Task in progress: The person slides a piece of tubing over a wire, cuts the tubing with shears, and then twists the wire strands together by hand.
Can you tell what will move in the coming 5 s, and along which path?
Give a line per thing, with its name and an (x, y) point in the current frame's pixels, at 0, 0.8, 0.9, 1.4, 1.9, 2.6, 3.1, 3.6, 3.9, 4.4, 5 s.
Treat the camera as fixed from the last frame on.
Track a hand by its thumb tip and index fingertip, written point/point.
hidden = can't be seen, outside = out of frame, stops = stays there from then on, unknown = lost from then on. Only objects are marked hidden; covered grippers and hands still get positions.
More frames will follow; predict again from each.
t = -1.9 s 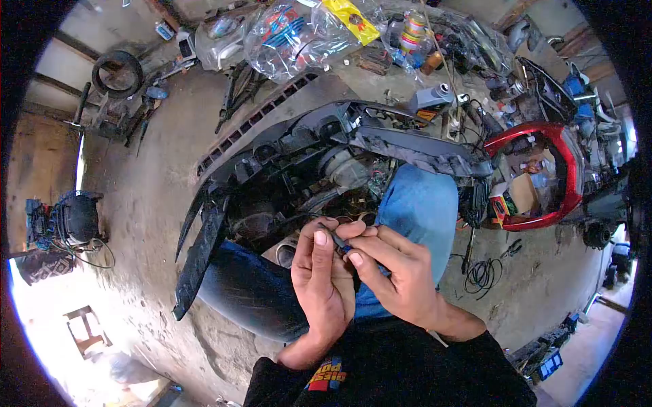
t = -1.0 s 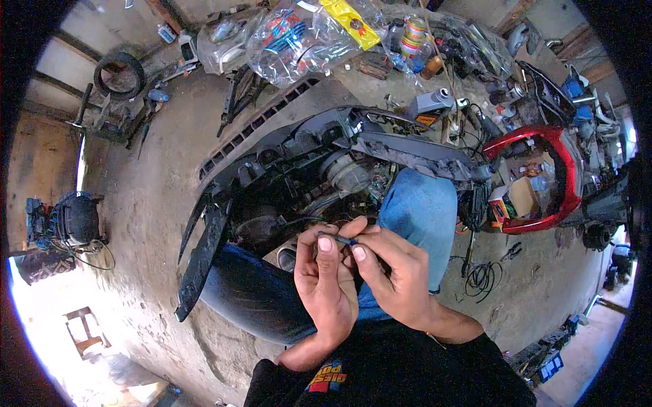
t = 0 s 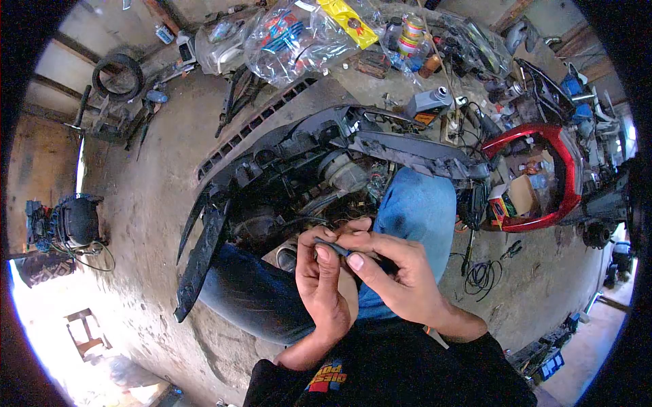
black tubing: (332, 245) (330, 250) (329, 250) (328, 253) (328, 253) (331, 253) (334, 248) (335, 247) (330, 250) (293, 248) (279, 230)
blue and black wire: (374, 256) (377, 258) (377, 261) (379, 270) (380, 265) (382, 264) (383, 256) (384, 258) (382, 260) (316, 245) (297, 226)
left hand: (320, 249)/(329, 232) (322, 258)/(325, 242) (321, 258)/(323, 245) (323, 262)/(326, 248) (322, 261)/(322, 244) (329, 262)/(328, 243) (323, 252)/(335, 237) (328, 252)/(343, 232) (326, 257)/(331, 241) (282, 272)/(292, 261) (282, 239)/(287, 232)
right hand: (354, 262)/(346, 245) (355, 254)/(359, 242) (354, 257)/(357, 243) (352, 264)/(355, 251) (352, 263)/(355, 249) (356, 262)/(361, 249) (359, 256)/(361, 240) (358, 256)/(361, 240) (357, 257)/(355, 241) (335, 241)/(327, 231) (313, 233)/(300, 219)

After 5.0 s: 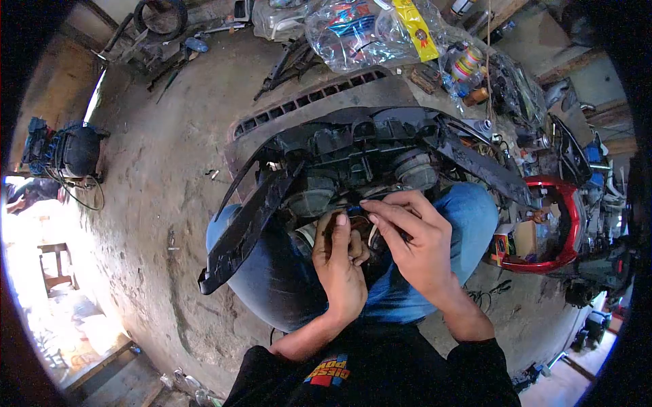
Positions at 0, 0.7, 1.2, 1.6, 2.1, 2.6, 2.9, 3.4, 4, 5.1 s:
black tubing: (341, 210) (349, 208) (351, 208) (350, 207) (344, 206) (344, 207) (341, 206) (342, 206) (345, 205) (371, 213)
blue and black wire: (365, 210) (380, 209) (380, 206) (379, 204) (370, 206) (364, 209) (359, 208) (355, 206) (358, 207) (386, 229)
left hand: (342, 219)/(345, 214) (342, 222)/(351, 201) (351, 217)/(350, 191) (349, 213)/(350, 190) (345, 211)/(354, 196) (345, 213)/(351, 194) (342, 214)/(350, 194) (344, 215)/(349, 194) (347, 211)/(351, 196) (347, 209)/(353, 201)
right hand: (379, 221)/(372, 204) (381, 218)/(381, 195) (384, 214)/(382, 193) (383, 211)/(381, 191) (386, 214)/(387, 197) (380, 217)/(379, 202) (376, 216)/(374, 202) (373, 216)/(371, 204) (374, 216)/(373, 202) (418, 245)/(409, 250)

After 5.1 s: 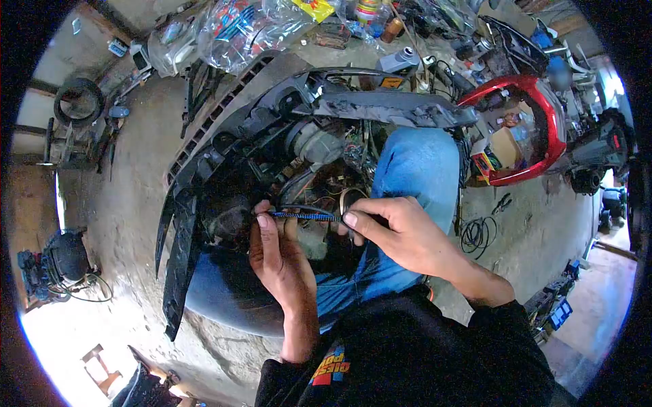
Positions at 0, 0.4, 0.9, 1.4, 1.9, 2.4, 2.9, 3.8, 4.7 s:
blue and black wire: (311, 217) (312, 206) (310, 197) (315, 204) (320, 208) (319, 207) (320, 208) (319, 205) (306, 194)
left hand: (259, 217)/(271, 202) (259, 218)/(269, 200) (259, 220)/(267, 200) (255, 220)/(267, 201) (258, 220)/(264, 199) (259, 219)/(264, 197) (260, 218)/(264, 198) (259, 216)/(264, 193) (261, 251)/(260, 229)
right hand: (350, 219)/(349, 226) (354, 204)/(361, 199) (350, 200)/(345, 187) (347, 215)/(344, 203) (348, 225)/(347, 215) (348, 223)/(350, 214) (349, 222)/(350, 212) (348, 220)/(348, 203) (394, 308)/(386, 296)

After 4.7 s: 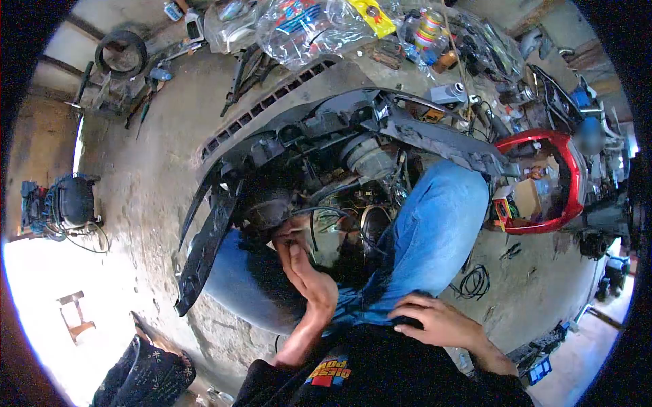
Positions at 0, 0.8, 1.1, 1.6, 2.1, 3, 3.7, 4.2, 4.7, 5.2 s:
black tubing: (316, 210) (337, 213) (342, 213) (343, 211) (339, 212) (338, 210) (350, 215) (355, 222) (368, 226) (381, 231)
blue and black wire: (344, 203) (354, 201) (356, 199) (355, 200) (355, 198) (349, 196) (352, 216) (355, 219) (367, 226) (381, 232)
left hand: (289, 247)/(290, 226) (351, 225)/(344, 233) (351, 225)/(348, 228) (327, 207)/(342, 220) (324, 208)/(337, 224) (344, 214)/(351, 212) (343, 213)/(355, 212) (341, 212)/(354, 211) (340, 205)/(355, 206) (343, 208)/(355, 201)
right hand: (398, 328)/(394, 315) (357, 223)/(349, 213) (359, 222)/(355, 211) (366, 219)/(366, 215) (371, 220)/(367, 204) (361, 233)/(358, 194) (376, 246)/(375, 233) (383, 253)/(380, 233) (408, 253)/(406, 238) (416, 250)/(416, 238)

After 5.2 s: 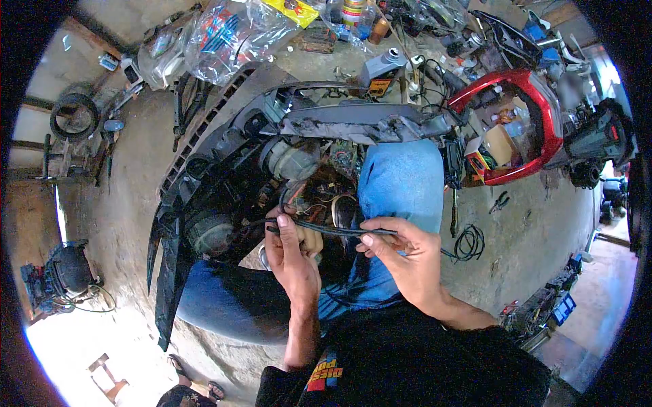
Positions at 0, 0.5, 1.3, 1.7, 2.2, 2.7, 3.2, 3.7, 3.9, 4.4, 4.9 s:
black tubing: (324, 229) (314, 230) (301, 231) (303, 228) (304, 230) (302, 236) (300, 233) (291, 215) (288, 214) (279, 219) (283, 214)
blue and black wire: (331, 228) (321, 230) (305, 228) (307, 226) (308, 228) (306, 234) (305, 231) (294, 212) (292, 213) (281, 215) (287, 212)
left hand: (279, 217)/(292, 206) (263, 210)/(279, 206) (264, 233)/(291, 209) (259, 226)/(280, 201) (261, 221)/(280, 205) (268, 228)/(292, 217) (267, 220)/(289, 220) (260, 209)/(283, 204) (262, 210)/(285, 207) (261, 223)/(283, 205) (260, 215)/(280, 204)
right hand: (367, 239)/(365, 226) (371, 242)/(367, 232) (367, 245)/(367, 237) (364, 252)/(365, 246) (366, 250)/(358, 238) (365, 247)/(356, 235) (349, 264)/(342, 243) (318, 239)/(308, 205) (317, 232)/(307, 210) (312, 221)/(305, 209) (315, 222)/(309, 207)

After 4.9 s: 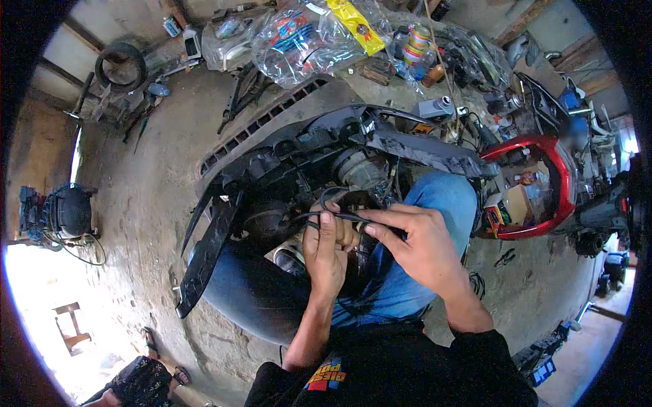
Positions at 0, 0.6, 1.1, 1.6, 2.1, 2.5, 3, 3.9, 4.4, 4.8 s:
black tubing: (343, 216) (355, 216) (367, 226) (370, 232) (369, 233) (349, 220) (337, 240) (323, 224) (326, 225) (330, 225)
blue and black wire: (347, 215) (371, 208) (374, 210) (379, 213) (379, 214) (359, 218) (340, 239) (339, 253) stops
left hand: (321, 211)/(339, 207) (321, 208)/(334, 210) (328, 210)/(335, 206) (329, 217)/(340, 205) (326, 214)/(340, 209) (323, 212)/(338, 210) (312, 217)/(330, 211) (301, 224)/(319, 232) (311, 223)/(321, 224) (326, 221)/(338, 219)
right hand: (373, 228)/(368, 215) (397, 276)/(393, 267) outside outside (356, 272)/(366, 239) (366, 228)/(360, 211) (366, 271)/(353, 263) (332, 235)/(334, 221) (333, 233)/(333, 230) (337, 231)/(333, 234)

